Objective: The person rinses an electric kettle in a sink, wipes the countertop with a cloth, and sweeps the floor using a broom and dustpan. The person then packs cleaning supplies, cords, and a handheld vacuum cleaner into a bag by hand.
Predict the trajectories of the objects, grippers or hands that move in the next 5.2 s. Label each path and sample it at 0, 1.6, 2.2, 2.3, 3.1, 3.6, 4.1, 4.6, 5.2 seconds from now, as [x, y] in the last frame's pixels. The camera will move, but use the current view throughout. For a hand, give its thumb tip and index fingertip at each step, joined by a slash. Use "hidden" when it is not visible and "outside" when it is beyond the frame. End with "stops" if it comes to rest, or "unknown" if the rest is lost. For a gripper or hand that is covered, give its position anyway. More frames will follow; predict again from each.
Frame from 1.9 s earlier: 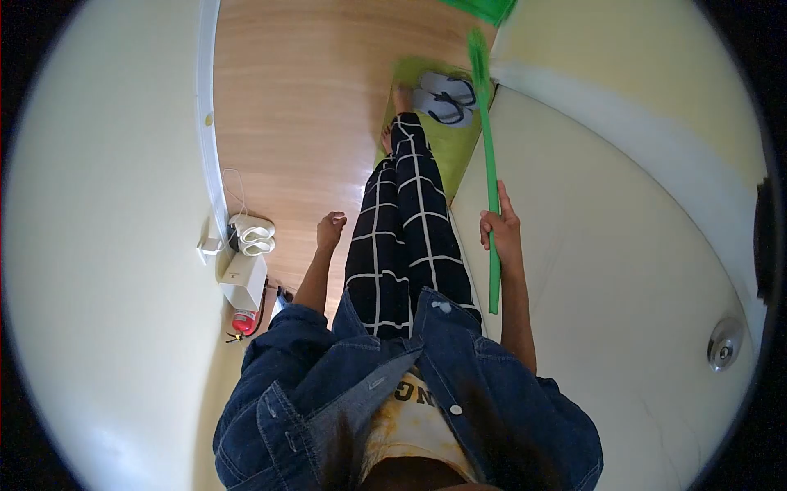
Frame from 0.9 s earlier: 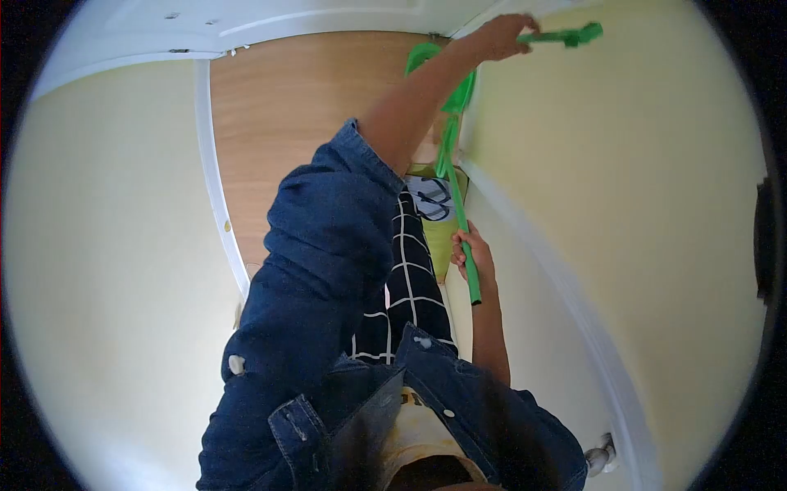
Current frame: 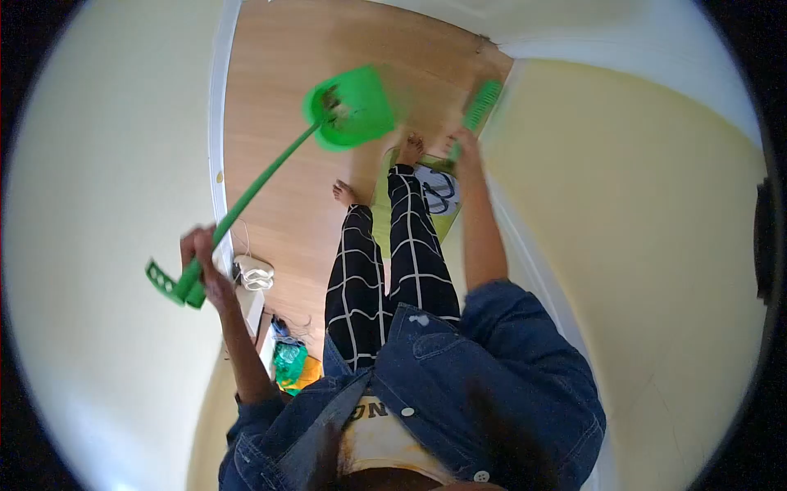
green broom: [475, 117] [204, 369] [230, 380] [241, 381] [255, 379] [260, 396] [217, 379] [245, 391] [226, 386]
green long-handled dustpan: [344, 113] [220, 376] [237, 383] [239, 385] [253, 398] [257, 400] [251, 396] [253, 399] [247, 393]
left hand: [202, 242]/[207, 234] [224, 414]/[227, 414] [249, 420]/[251, 419] [251, 421]/[253, 419] [269, 430]/[270, 428] [271, 432]/[272, 430] [266, 430]/[267, 428] [267, 434]/[268, 432] [258, 428]/[259, 426]
right hand: [455, 134]/[454, 139] [210, 374]/[212, 375] [237, 388]/[235, 381] [246, 387]/[245, 381] [255, 378]/[255, 377] [259, 395]/[259, 393] [223, 381]/[222, 379] [245, 390]/[245, 390] [226, 385]/[227, 385]

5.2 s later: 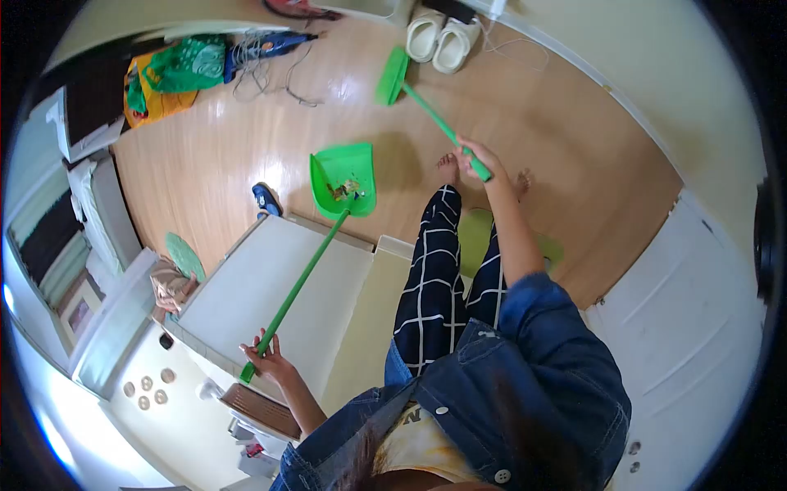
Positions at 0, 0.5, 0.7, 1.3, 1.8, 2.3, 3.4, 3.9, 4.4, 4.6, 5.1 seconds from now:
green broom: [429, 113] [558, 76] [580, 85] [646, 147] [654, 155] [632, 104] [687, 203] [687, 214] [663, 214] [684, 208] [678, 211]
green long-handled dustpan: [343, 184] [455, 132] [498, 114] [562, 112] [573, 122] [573, 96] [651, 138] [693, 176] [699, 182] [696, 182] [684, 173]
left hand: [241, 348]/[256, 350] [283, 297]/[302, 308] [303, 280]/[326, 295] [404, 194]/[412, 223] [425, 164]/[424, 201] [440, 56]/[428, 92] [647, 78]/[623, 82] [693, 156]/[683, 158] [700, 167]/[687, 167] [701, 162]/[687, 163] [686, 153]/[673, 152]
right hand: [460, 135]/[461, 143] [584, 99]/[586, 106] [607, 114]/[606, 118] [661, 189]/[654, 191] [653, 188]/[653, 194] [622, 114]/[614, 108] [691, 245]/[683, 235] [680, 213]/[676, 213] [652, 248]/[656, 236] [669, 216]/[669, 213] [665, 238]/[663, 231]

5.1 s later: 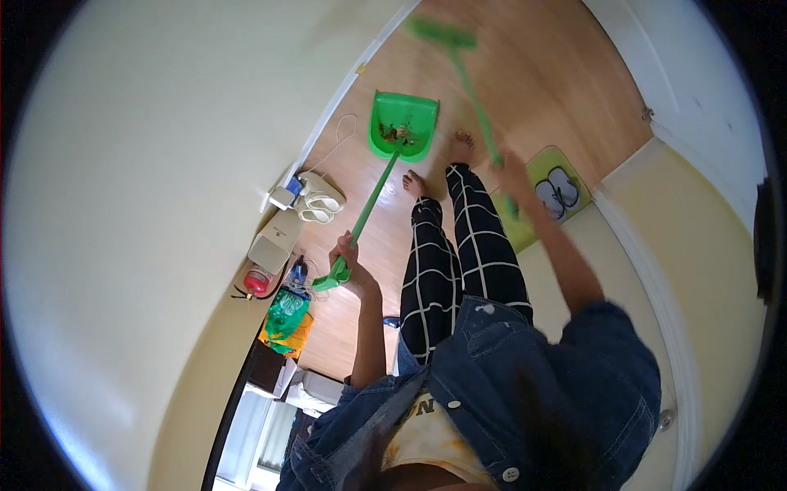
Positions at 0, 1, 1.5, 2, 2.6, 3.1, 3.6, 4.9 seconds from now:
green broom: [473, 101] [440, 163] [503, 127] [423, 236] [399, 276] [408, 261] [437, 210] [353, 331]
green long-handled dustpan: [402, 129] [383, 202] [375, 218] [373, 224] [363, 278] [352, 296] [356, 298] [368, 342]
left hand: [341, 241]/[347, 242] [327, 282]/[333, 279] [327, 309]/[335, 308] [334, 312]/[340, 311] [340, 331]/[342, 327] [345, 332]/[347, 329] [353, 360]/[357, 355] [401, 397]/[405, 396]
right hand: [484, 166]/[489, 141] [439, 206]/[448, 185] [482, 144]/[484, 148] [453, 277]/[451, 255] [414, 301]/[414, 284] [422, 287]/[421, 273] [443, 230]/[444, 232] [365, 337]/[366, 336]

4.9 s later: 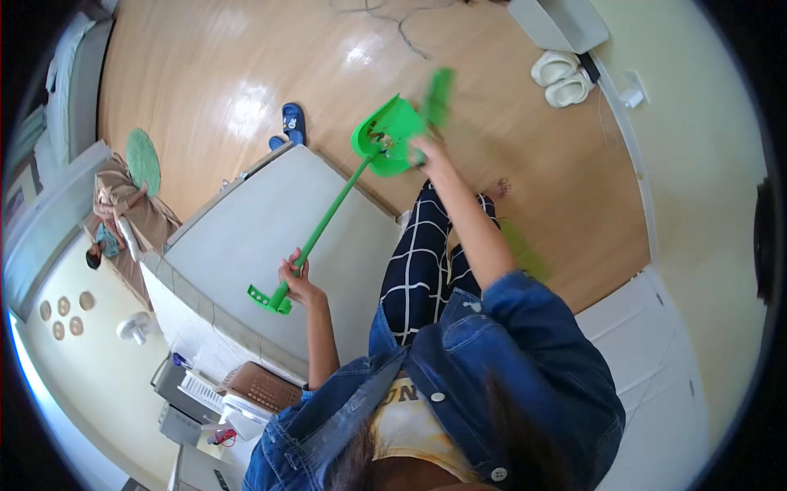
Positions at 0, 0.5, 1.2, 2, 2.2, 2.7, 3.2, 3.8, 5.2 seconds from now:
green broom: [433, 113] [438, 131] [268, 75] [304, 208] [271, 171] [217, 82] [191, 20] [255, 41] [280, 46]
green long-handled dustpan: [389, 139] [381, 168] [370, 177] [448, 200] [431, 190] [339, 141] [236, 69] [212, 48] [212, 48]
pair of blue slippers: [290, 128] [290, 128] [290, 128] [290, 128] [290, 128] [290, 128] [290, 128] [290, 128] [269, 117]
left hand: [285, 265]/[296, 272] [301, 292]/[312, 297] [383, 336]/[392, 333] [499, 352]/[506, 348] [483, 343]/[489, 336] [335, 288]/[346, 280] [152, 132]/[161, 134] [148, 94]/[142, 112] [246, 115]/[238, 128]
right hand: [418, 139]/[423, 140] [436, 146]/[444, 149] [290, 61]/[290, 64] [295, 189]/[296, 186] [271, 141]/[272, 137] [219, 56]/[220, 54] outside [275, 34]/[271, 24] [273, 51]/[281, 35]

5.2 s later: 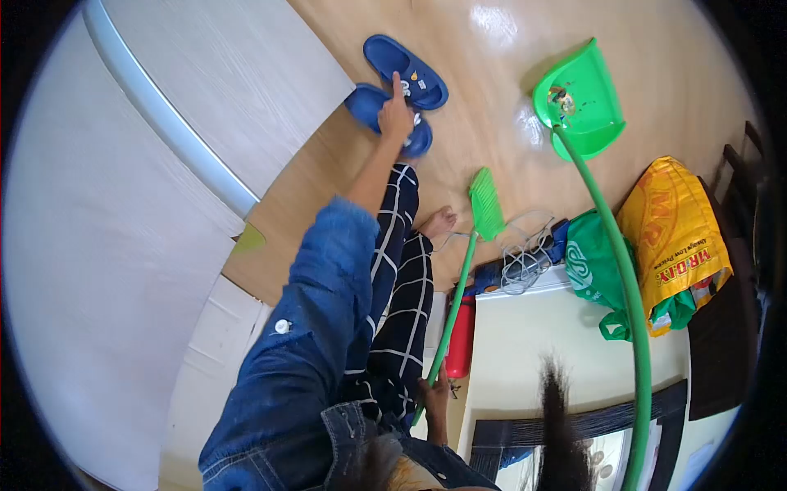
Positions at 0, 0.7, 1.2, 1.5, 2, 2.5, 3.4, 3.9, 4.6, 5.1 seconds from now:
green broom: [465, 273] [454, 334] [387, 351] [351, 357] [311, 353] [291, 349] [267, 279] [351, 327] [451, 318] [487, 392]
green long-handled dustpan: [578, 104] [578, 104] [578, 104] [578, 104] [578, 104] [578, 104] [578, 104] [578, 104] [578, 104] [599, 96]
pair of blue slippers: [397, 96] [363, 252] [263, 307] [224, 285] [220, 262] [209, 267] [217, 264] [217, 264] hidden hidden
left hand: [413, 112]/[398, 75] [357, 277]/[344, 243] [257, 310]/[259, 308] [219, 292]/[222, 291] [217, 276]/[219, 276] [203, 284]/[208, 281] [284, 382]/[287, 374] [267, 370]/[269, 359] [583, 403]/[609, 368] unknown
right hand: [422, 381]/[444, 358] [437, 382]/[444, 367] [390, 378]/[393, 376] [364, 388]/[367, 388] [324, 395]/[329, 390] [307, 391]/[312, 383] [290, 288]/[293, 297] [373, 368]/[379, 347] [446, 349]/[448, 336] [443, 435]/[454, 417]

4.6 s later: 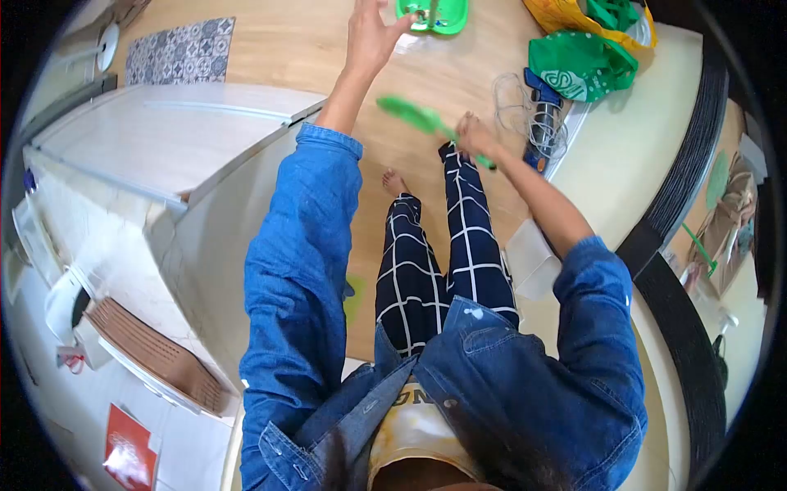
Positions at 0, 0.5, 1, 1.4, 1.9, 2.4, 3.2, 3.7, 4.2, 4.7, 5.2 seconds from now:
green broom: [435, 126] [528, 162] [488, 16] [496, 52] [438, 29] [417, 25] [444, 17] [400, 33] [359, 32] [461, 181] [464, 295]
green long-handled dustpan: [433, 15] outside outside stops
yellow shopping bag: [596, 17] [596, 17] [596, 17] [596, 17] [601, 7] outside outside [659, 5] [606, 233] [475, 384] [438, 420]
left hand: [406, 17]/[397, 6] outside outside [475, 57]/[486, 53] [447, 42]/[451, 39] [418, 33]/[421, 35] [445, 31]/[448, 31] [403, 44]/[398, 50] [393, 57]/[390, 59] [471, 177]/[466, 176] [475, 292]/[472, 291]
right hand: [460, 154]/[458, 149] [533, 231]/[534, 214] [468, 22]/[470, 25] [542, 72]/[532, 74] [604, 18]/[604, 19] [623, 4]/[627, 3] outside [728, 123]/[731, 107] [538, 381]/[559, 378] [428, 416]/[443, 414] [407, 440]/[416, 436]

